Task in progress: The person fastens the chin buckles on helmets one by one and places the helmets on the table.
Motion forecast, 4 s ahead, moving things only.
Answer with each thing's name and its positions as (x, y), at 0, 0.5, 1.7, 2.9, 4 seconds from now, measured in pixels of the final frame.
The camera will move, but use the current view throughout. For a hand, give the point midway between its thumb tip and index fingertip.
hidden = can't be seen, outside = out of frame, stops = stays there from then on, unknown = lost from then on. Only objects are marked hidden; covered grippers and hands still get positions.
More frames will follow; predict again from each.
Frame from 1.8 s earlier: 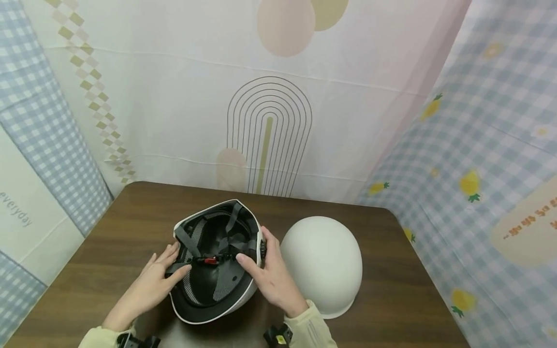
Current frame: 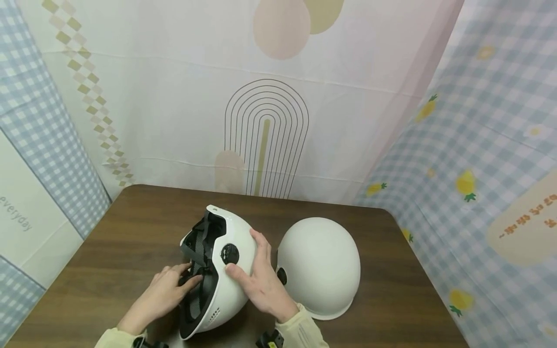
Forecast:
left hand: (200, 268) (201, 269) (223, 249) (215, 242) (197, 237)
right hand: (243, 245) (248, 243) (255, 240) (254, 242) (251, 232)

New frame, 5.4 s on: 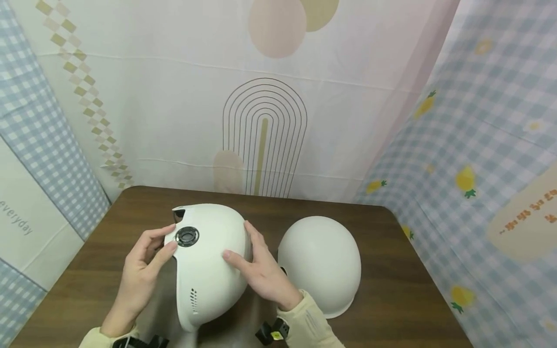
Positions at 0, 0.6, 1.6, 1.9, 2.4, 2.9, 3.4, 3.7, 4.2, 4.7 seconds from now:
left hand: (176, 236) (172, 234) (170, 236) (172, 235) (177, 229) (201, 231) (200, 233) (197, 234) (197, 238) (199, 246)
right hand: (240, 233) (242, 238) (248, 232) (249, 232) (247, 235) (246, 235) (248, 237) stops

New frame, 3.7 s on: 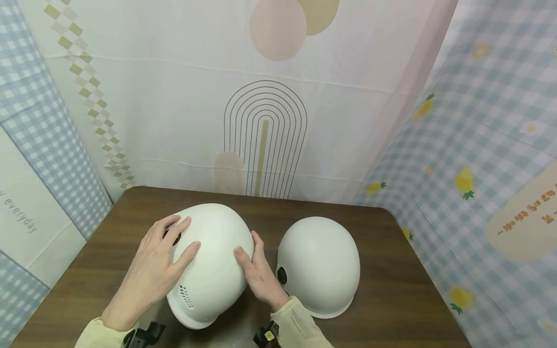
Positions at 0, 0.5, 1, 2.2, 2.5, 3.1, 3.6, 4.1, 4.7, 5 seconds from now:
left hand: (197, 232) (197, 236) (199, 244) (201, 245) (201, 247) (198, 247) (195, 247) (195, 247) (190, 245) (189, 246)
right hand: (248, 237) (249, 239) (249, 239) (246, 238) (246, 239) (243, 240) (239, 242) (238, 244) (234, 244) (232, 246)

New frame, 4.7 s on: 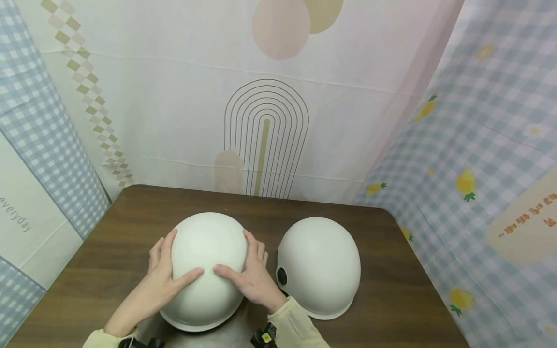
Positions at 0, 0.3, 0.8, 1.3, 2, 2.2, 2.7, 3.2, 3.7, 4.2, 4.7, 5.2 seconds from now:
left hand: (190, 246) (188, 247) (188, 247) (187, 247) (185, 248) (186, 247) (185, 247) (185, 247) (185, 246) (185, 247) (258, 246) (310, 252)
right hand: (234, 245) (232, 246) (229, 249) (228, 248) (227, 249) (227, 250) (228, 250) (229, 250) (230, 251) (250, 249) (338, 231) (360, 243)

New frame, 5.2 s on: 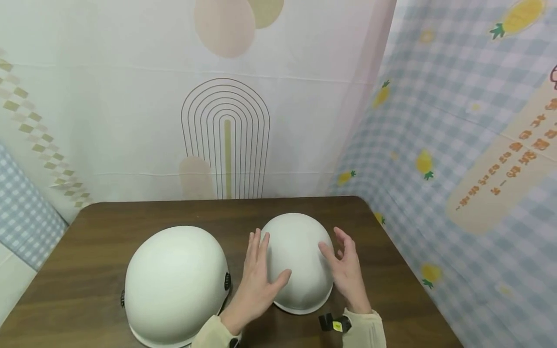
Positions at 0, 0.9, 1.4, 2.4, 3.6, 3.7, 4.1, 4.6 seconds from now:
smaller white helmet: (298, 263) (297, 263) (296, 263) (297, 262) (307, 263) (308, 263) (310, 262) (313, 261)

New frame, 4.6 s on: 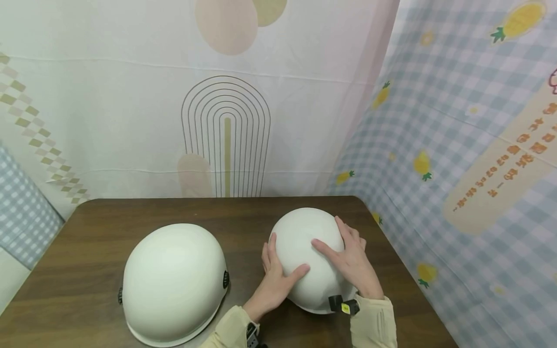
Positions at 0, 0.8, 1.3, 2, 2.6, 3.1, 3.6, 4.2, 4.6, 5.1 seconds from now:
left hand: (291, 247) (282, 248) (280, 249) (277, 252) (287, 239) (289, 242) (287, 248) (280, 245) stops

